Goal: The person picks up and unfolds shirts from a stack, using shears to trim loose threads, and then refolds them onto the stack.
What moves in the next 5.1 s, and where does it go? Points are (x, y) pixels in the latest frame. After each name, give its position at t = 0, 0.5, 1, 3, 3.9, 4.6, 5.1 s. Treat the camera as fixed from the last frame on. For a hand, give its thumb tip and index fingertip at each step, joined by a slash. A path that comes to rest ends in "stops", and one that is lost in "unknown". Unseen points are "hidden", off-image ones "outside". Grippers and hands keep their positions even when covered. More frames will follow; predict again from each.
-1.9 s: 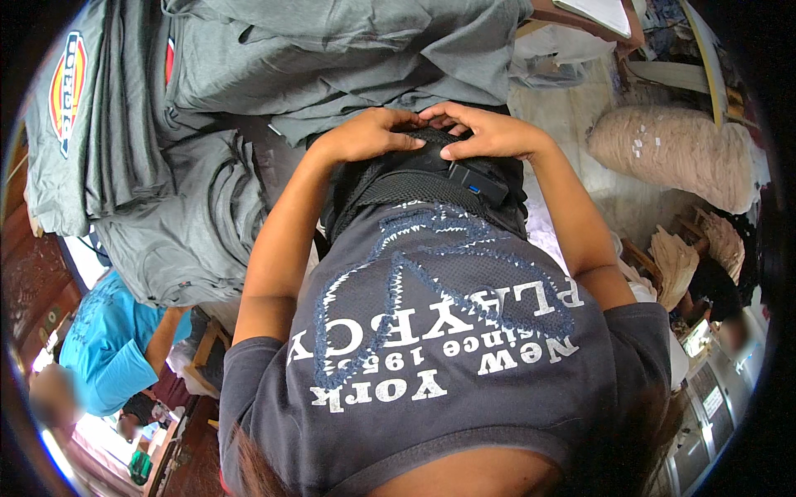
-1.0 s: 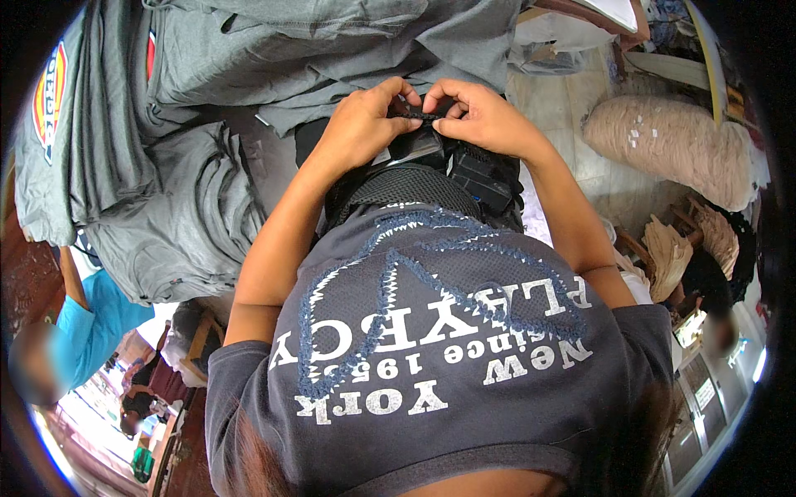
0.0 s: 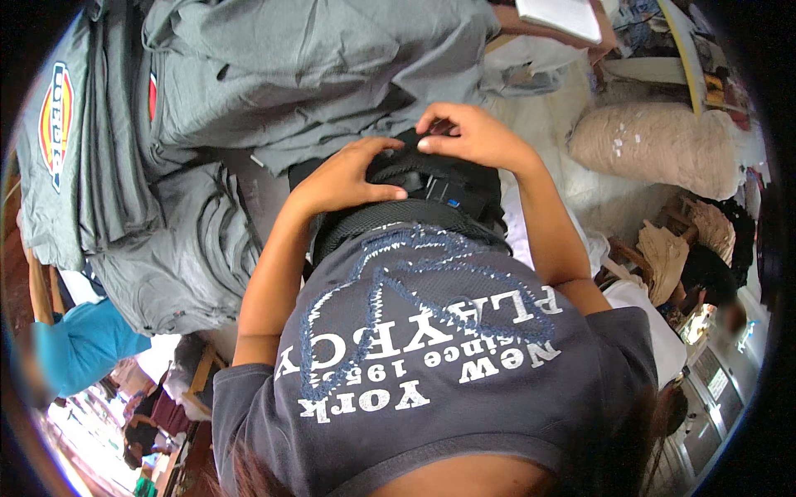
blue-handled scissors: hidden outside outside (440, 90) (428, 102) (413, 93) (425, 89)
grey logo T-shirt: (311, 40) (311, 40) outside (271, 6) (276, 21) stops
left hand: (398, 192)/(395, 141) (303, 85)/(304, 92) (331, 80)/(334, 84) (340, 75)/(321, 55) (357, 89)/(332, 59) stops
right hand: (431, 147)/(430, 131) (464, 85)/(470, 79) outside (440, 125)/(445, 78) (445, 128)/(437, 92) (424, 128)/(423, 80) (443, 114)/(440, 78)

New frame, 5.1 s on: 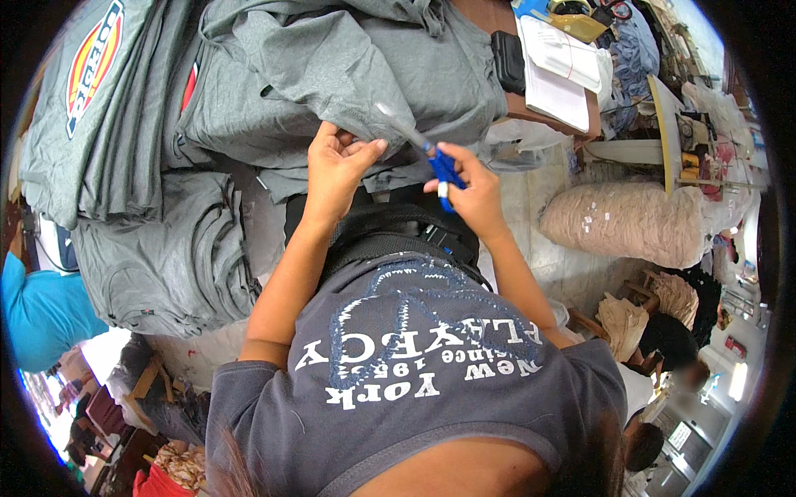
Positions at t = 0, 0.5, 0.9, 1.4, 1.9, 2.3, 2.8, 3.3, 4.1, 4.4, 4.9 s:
blue-handled scissors: (434, 155) (511, 30) (482, 42) (484, 44) (484, 44) (484, 44) (484, 44) (483, 41) (490, 46) (505, 35) (363, 107)
grey logo T-shirt: (323, 60) (326, 71) (320, 49) (325, 38) (326, 52) (326, 39) (329, 39) (334, 47) (331, 62) (335, 65) (326, 59)
left hand: (384, 144)/(368, 111) (344, 147)/(338, 135) (348, 104)/(344, 91) (246, 50)/(240, 34) (260, 99)/(254, 90) (250, 79)/(262, 72) (241, 78)/(245, 78) (277, 88)/(255, 74) (282, 100)/(267, 87) (284, 102)/(267, 88) (275, 100)/(268, 91)
right hand: (443, 180)/(448, 148) (515, 52)/(523, 34) (475, 53)/(486, 36) (464, 130)/(451, 108) (418, 145)/(412, 103) (374, 109)/(365, 96) (460, 121)/(456, 113) (482, 51)/(490, 40) (497, 59)/(505, 46) (508, 58)/(520, 41) (392, 133)/(384, 99)

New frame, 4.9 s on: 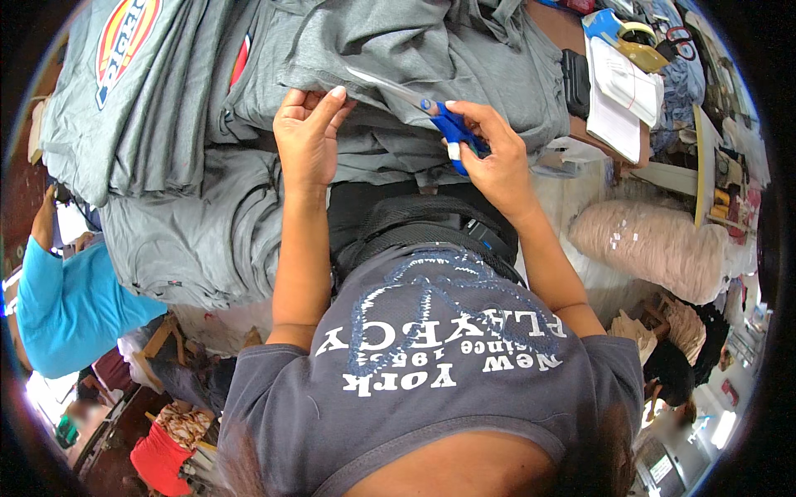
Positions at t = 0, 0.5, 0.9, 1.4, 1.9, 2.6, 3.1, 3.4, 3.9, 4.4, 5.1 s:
blue-handled scissors: (440, 114) (414, 99) (411, 104) (411, 106) (407, 103) (396, 98) (447, 78) (576, 44) (560, 41) hidden hidden
grey logo T-shirt: (398, 52) (394, 41) (393, 41) (396, 40) (393, 38) (394, 38) (392, 42) (405, 45) (415, 39) (462, 94) (449, 111)
left hand: (340, 89)/(332, 77) (340, 94)/(332, 80) (343, 96)/(335, 79) (333, 93)/(324, 80) (338, 93)/(330, 80) (340, 95)/(333, 80) (330, 90)/(324, 79) (328, 88)/(318, 75) (421, 118)/(399, 75) (447, 231)/(451, 193) (436, 227)/(439, 182)
right hand: (458, 139)/(456, 105) (432, 134)/(434, 89) (432, 138)/(432, 98) (429, 142)/(434, 98) (427, 137)/(429, 96) (417, 131)/(417, 88) (461, 106)/(465, 71) (574, 68)/(583, 48) (496, 63)/(510, 39) (538, 61)/(529, 36) (520, 75)/(516, 57)

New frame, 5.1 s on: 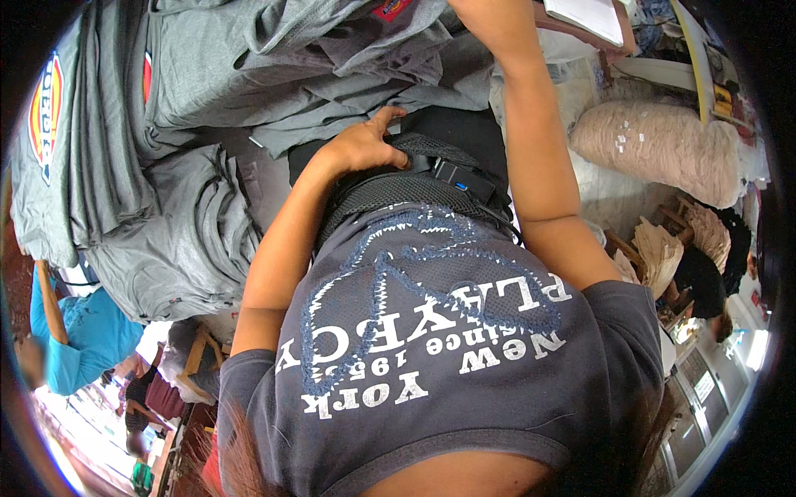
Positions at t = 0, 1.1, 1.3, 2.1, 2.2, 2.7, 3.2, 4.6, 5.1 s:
grey logo T-shirt: (354, 31) (362, 45) (362, 44) (363, 43) (362, 42) (358, 42) (359, 35) outside outside
left hand: (406, 164)/(399, 114) (396, 141)/(406, 117) (395, 144)/(403, 124) (398, 146)/(402, 127) (402, 144)/(402, 127) (408, 142)/(402, 125) (406, 146)/(403, 124) (327, 18)/outside (379, 78)/(388, 58)
right hand: outside outside outside outside outside outside outside (571, 24)/(574, 7) (340, 5)/outside

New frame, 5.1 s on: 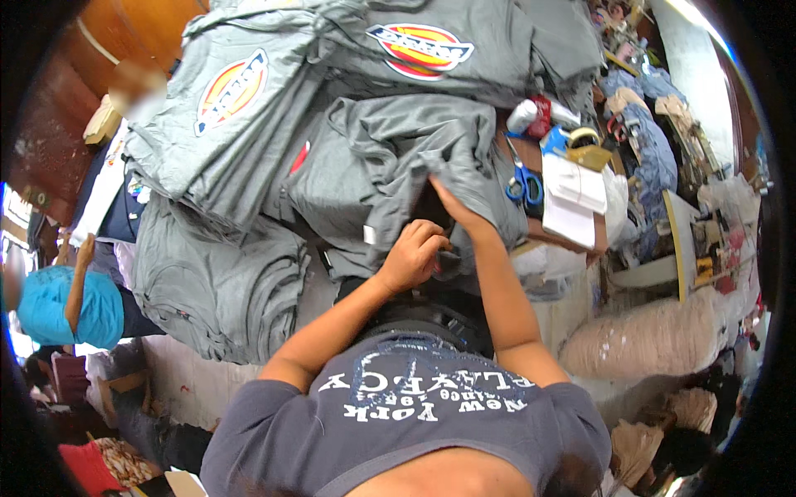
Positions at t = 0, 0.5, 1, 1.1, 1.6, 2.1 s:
grey logo T-shirt: (423, 174) (409, 174) (415, 192) (405, 209) (378, 201) (406, 247)
left hand: (439, 252)/(449, 241) (409, 174)/(381, 139) (396, 214)/(360, 176) (392, 198)/(354, 160) (378, 220)/(327, 176) (351, 256)/(248, 225)
right hand: (435, 198)/(432, 183) (428, 224)/(438, 200) (461, 224)/(463, 204) (469, 207)/(471, 190) (469, 206)/(467, 192) (486, 200)/(481, 190)

